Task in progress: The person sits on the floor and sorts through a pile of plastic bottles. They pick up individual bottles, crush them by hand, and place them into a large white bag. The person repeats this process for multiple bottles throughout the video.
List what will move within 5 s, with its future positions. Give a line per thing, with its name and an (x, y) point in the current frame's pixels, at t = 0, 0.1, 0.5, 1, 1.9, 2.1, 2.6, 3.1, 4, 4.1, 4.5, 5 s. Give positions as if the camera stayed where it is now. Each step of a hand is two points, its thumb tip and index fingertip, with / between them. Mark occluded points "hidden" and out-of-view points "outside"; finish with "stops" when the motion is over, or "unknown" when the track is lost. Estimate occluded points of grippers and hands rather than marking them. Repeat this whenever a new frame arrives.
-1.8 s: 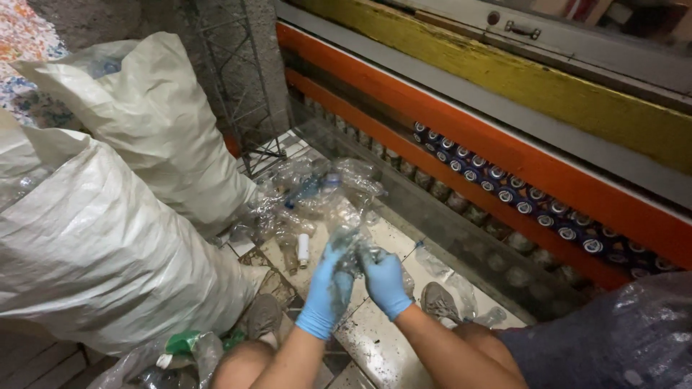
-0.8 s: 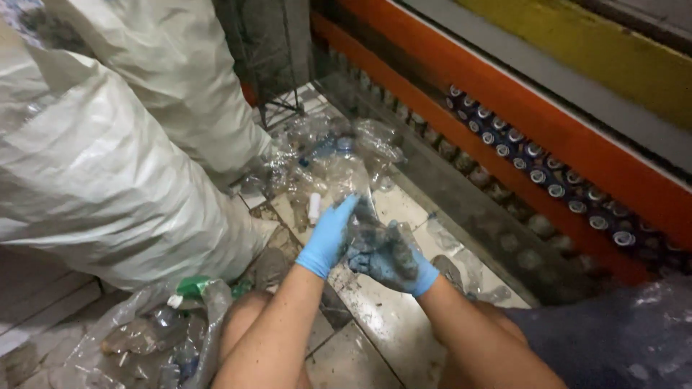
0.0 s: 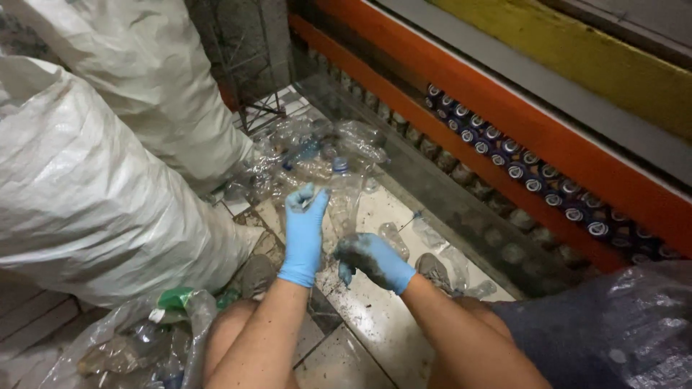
clear plastic bottle with blue neck ring: (342, 211) (337, 218) (322, 228) (328, 221) (323, 225) (328, 226) (338, 229) (326, 226) (327, 223) (328, 223) (325, 220) (335, 222)
left hand: (326, 189)/(312, 193) (337, 196)/(320, 202) (321, 188)/(319, 200) (317, 179)/(319, 192) (302, 181)/(316, 209) (311, 180)/(315, 204) (340, 193)/(345, 217) (308, 180)/(320, 206) (314, 183)/(321, 202) (317, 181)/(323, 202) (304, 183)/(316, 192) (336, 184)/(338, 184)
right hand: (336, 257)/(334, 263) (338, 254)/(338, 260) (321, 269)/(330, 272) (328, 258)/(335, 263) (324, 264)/(322, 265) (323, 262)/(323, 267) (331, 261)/(331, 260) (314, 262)/(318, 257) (329, 259)/(339, 259) (329, 259)/(339, 260) (328, 262)/(324, 249) (337, 238)/(331, 248)

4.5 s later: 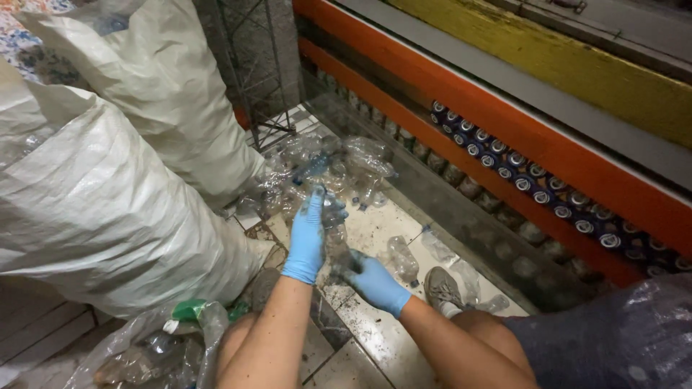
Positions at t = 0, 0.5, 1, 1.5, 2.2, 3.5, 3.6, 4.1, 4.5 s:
clear plastic bottle with blue neck ring: (334, 232) (344, 234) (355, 237) (363, 241) (375, 236) (366, 242) (364, 241) (361, 235) (365, 234)
left hand: (313, 196)/(325, 205) (344, 197)/(347, 198) (372, 224)/(366, 220) (379, 238)/(371, 224) (381, 238)/(365, 206) (356, 231)/(361, 233) (358, 232)/(365, 233) (352, 225)/(356, 226) (362, 229)/(361, 227)
right hand: (337, 273)/(332, 261) (345, 250)/(340, 260) (350, 260)/(342, 259) (354, 252)/(349, 258) (395, 214)/(367, 225) (368, 236)/(366, 241) (364, 238)/(365, 245) (361, 232)/(357, 230) (369, 234)/(366, 234)

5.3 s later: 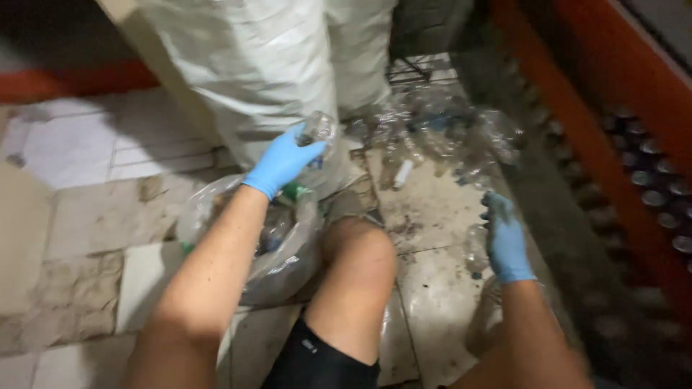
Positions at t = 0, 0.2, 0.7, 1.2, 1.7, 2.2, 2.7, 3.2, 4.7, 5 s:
clear plastic bottle with blue neck ring: (318, 134) (258, 175) hidden hidden hidden hidden hidden hidden hidden hidden
clear plastic bottle with dark blue neck ring: (476, 249) (476, 249) (476, 249) (476, 249) (476, 249) (478, 250) (475, 226) (487, 201) (481, 180) (470, 183)
left hand: (339, 145)/(317, 126) (273, 182)/(257, 169) (258, 208)/(237, 189) (466, 216)/(474, 196) (409, 222)/(406, 212) (404, 225)/(392, 217) (444, 236)/(445, 207) (492, 192)/(489, 179) (472, 181)/(456, 183) (460, 199)/(458, 189)
right hand: (493, 203)/(488, 196) (466, 210)/(469, 210) (481, 214)/(480, 211) (523, 246)/(516, 257) (472, 288)/(484, 289) (474, 282)/(471, 286) (512, 222)/(515, 209) (499, 211)/(507, 198) (474, 209)/(474, 205) (472, 197)/(465, 197)

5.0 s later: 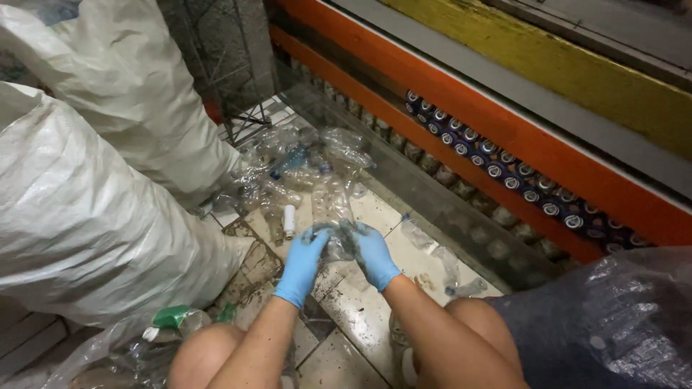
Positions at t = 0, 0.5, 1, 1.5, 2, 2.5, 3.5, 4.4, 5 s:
clear plastic bottle with dark blue neck ring: (332, 211) (323, 218) (326, 203) (326, 200) (334, 202) (337, 209) (329, 232) (302, 225) (298, 227)
left hand: (332, 229)/(327, 220) (321, 230)/(321, 231) (331, 217)/(325, 209) (334, 222)/(333, 214) (332, 228)/(333, 226) (334, 233)/(335, 228) (339, 246)/(339, 238) (296, 200)/(294, 207) (285, 202)/(299, 200)
right hand: (337, 224)/(334, 226) (329, 237)/(329, 245) (342, 230)/(336, 233) (334, 234)/(334, 230) (341, 228)/(345, 236) (343, 237)/(338, 245) (349, 233)/(350, 238) (331, 242)/(326, 243) (329, 259)/(326, 249)

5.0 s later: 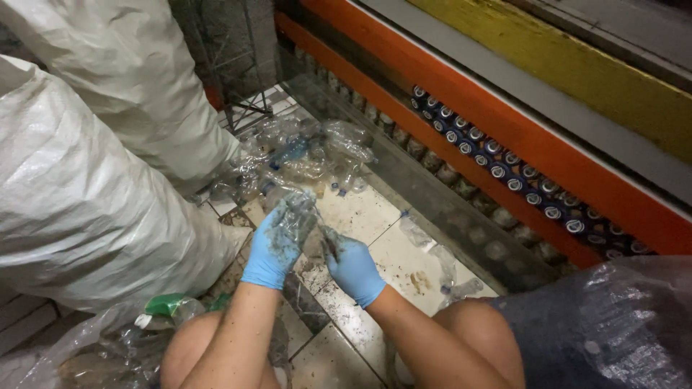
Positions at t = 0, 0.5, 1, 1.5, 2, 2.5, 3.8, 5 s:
clear plastic bottle with dark blue neck ring: (299, 219) (322, 232) (323, 226) (320, 234) (320, 232) (316, 249) (306, 240) (330, 238)
left hand: (287, 194)/(301, 192) (315, 213)/(316, 185) (320, 201)/(302, 197) (335, 213)/(325, 217) (327, 210)/(319, 206) (322, 210)/(321, 218) (272, 197)/(299, 212) (341, 232)/(337, 230)
right hand: (329, 253)/(326, 243) (338, 238)/(309, 235) (317, 266)/(309, 262) (308, 270)/(322, 254) (308, 263)/(321, 253) (318, 271)/(324, 264) (317, 263)/(325, 263) (326, 236)/(323, 243)

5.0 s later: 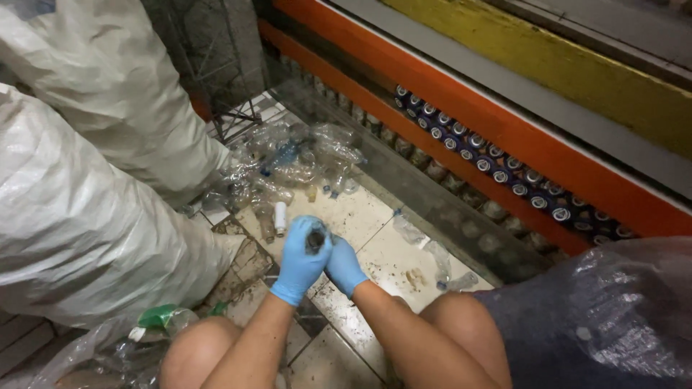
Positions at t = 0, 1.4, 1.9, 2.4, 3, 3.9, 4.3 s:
clear plastic bottle with dark blue neck ring: (319, 241) (342, 237) (332, 239) (321, 242) (311, 219) (108, 365) hidden
left hand: (328, 234)/(324, 232) (347, 252)/(336, 225) (330, 234)/(325, 219) (335, 221)/(327, 208) (338, 210)/(325, 202) (148, 356)/(109, 351) (137, 298)/(97, 297)
right hand: (316, 240)/(314, 247) (345, 211)/(334, 220) (335, 218)/(323, 236) (320, 234)/(318, 245) (326, 219)/(317, 208) (320, 228)/(310, 221) (343, 206)/(335, 197)

